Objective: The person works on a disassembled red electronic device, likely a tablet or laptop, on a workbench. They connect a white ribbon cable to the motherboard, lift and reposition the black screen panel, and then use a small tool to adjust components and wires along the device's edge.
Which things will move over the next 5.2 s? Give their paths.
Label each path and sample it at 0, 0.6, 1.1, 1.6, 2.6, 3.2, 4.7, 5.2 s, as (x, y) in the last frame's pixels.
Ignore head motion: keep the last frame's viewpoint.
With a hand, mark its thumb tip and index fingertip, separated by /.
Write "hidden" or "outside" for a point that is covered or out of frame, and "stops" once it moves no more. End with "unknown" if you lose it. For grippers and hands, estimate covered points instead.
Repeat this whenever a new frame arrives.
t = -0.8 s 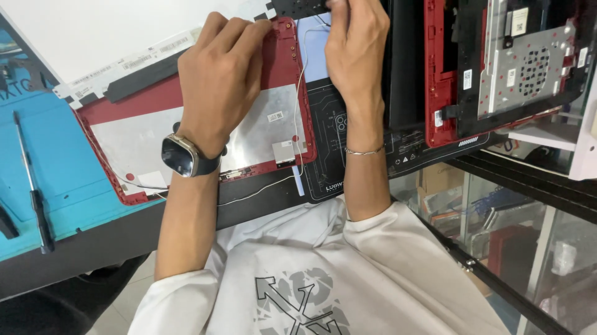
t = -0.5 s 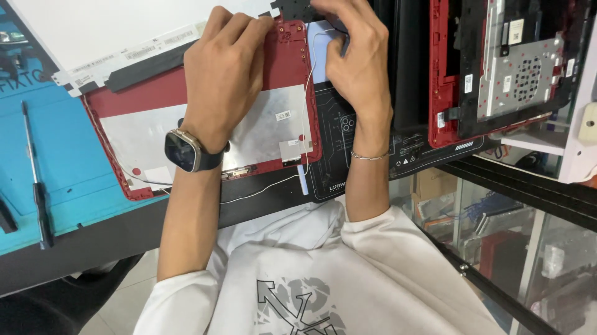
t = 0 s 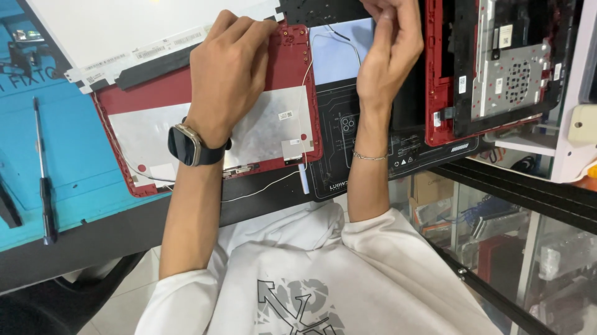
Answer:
thin white antenna wire: (307, 72) (305, 65) (306, 71) (302, 76) (183, 79) (152, 94) (175, 66) (167, 71)
left hand: (260, 45)/(272, 26) (264, 41)/(271, 33) (271, 59)/(273, 52) (267, 196)/(257, 194) (69, 136)/(74, 150) (24, 168)/(35, 178) (61, 53)/(76, 75) (64, 68)/(83, 93)
right hand: (383, 7)/outside (330, 31)/(337, 0) (337, 11)/(351, 21) (345, 11)/(347, 4) (251, 129)/(258, 105) (256, 127)/(263, 101) unknown

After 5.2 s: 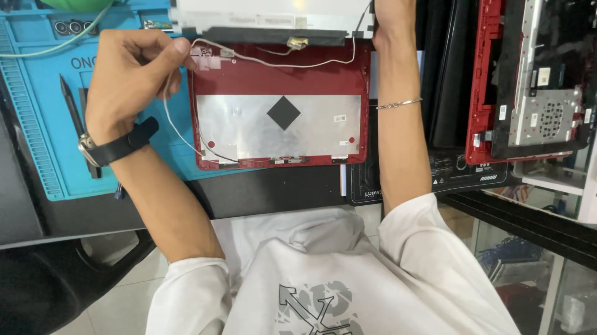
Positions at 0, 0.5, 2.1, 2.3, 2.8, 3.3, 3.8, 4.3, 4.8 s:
laptop screen panel with white back: hidden (328, 14) hidden (167, 0) outside (227, 8) (242, 1) outside outside
thin white antenna wire: (257, 61) (273, 67) (292, 51) (282, 63) (302, 86) (295, 86) (298, 82) (308, 36) (307, 15)
left hand: (186, 44)/(188, 66) outside unknown

